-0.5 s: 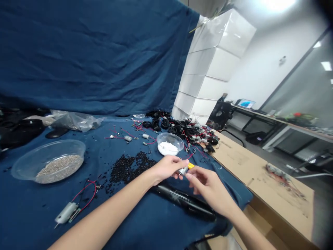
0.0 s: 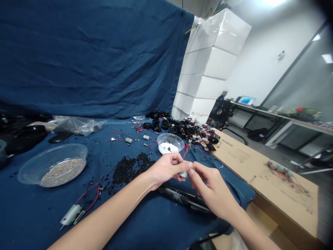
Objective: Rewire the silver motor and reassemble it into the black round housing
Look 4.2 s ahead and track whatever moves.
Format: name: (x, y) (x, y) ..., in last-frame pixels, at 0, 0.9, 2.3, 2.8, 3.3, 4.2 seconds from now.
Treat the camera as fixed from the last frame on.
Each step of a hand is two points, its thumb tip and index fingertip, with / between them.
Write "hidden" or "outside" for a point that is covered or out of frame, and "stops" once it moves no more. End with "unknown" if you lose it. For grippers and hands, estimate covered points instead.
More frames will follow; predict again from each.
silver motor with red and black wires: (184, 174) (109, 184) (116, 178) (118, 174) (128, 171) (179, 146)
left hand: (197, 165)/(184, 167) (117, 185)/(118, 183) (110, 177)/(113, 175) (111, 175)/(115, 174) (117, 182)/(121, 184) (168, 174)/(185, 173)
right hand: (187, 169)/(190, 182) (106, 179)/(114, 187) (115, 170)/(119, 178) (119, 164)/(120, 172) (125, 156)/(124, 175) (179, 134)/(181, 146)

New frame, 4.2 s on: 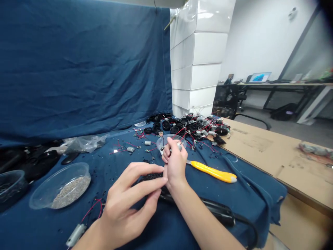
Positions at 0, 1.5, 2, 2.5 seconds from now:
silver motor with red and black wires: (171, 149) (181, 149) (176, 151) (139, 171)
small white plastic piece: hidden hidden (169, 141) (108, 211)
right hand: (168, 137)/(175, 148) (179, 134)/(183, 146) (173, 136)/(178, 147) (125, 165)/(135, 176)

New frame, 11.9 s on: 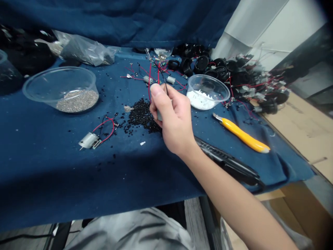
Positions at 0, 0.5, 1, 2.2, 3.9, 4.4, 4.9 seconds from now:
silver motor with red and black wires: (159, 111) (165, 105) (154, 112) stops
right hand: (152, 82)/(160, 112) (154, 83)/(163, 111) (145, 93)/(154, 116) (139, 99)/(151, 120) (146, 88)/(152, 112) stops

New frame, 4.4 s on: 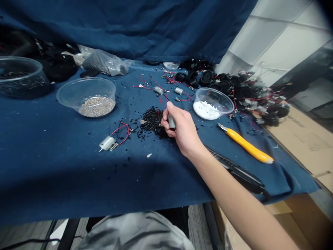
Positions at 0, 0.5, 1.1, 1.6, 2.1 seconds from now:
silver motor with red and black wires: (172, 122) (170, 120) (172, 121) (161, 125) (162, 124)
right hand: (165, 99)/(166, 120) (164, 100)/(166, 120) (164, 107)/(163, 121) (157, 121)/(157, 124) (161, 120)/(152, 121)

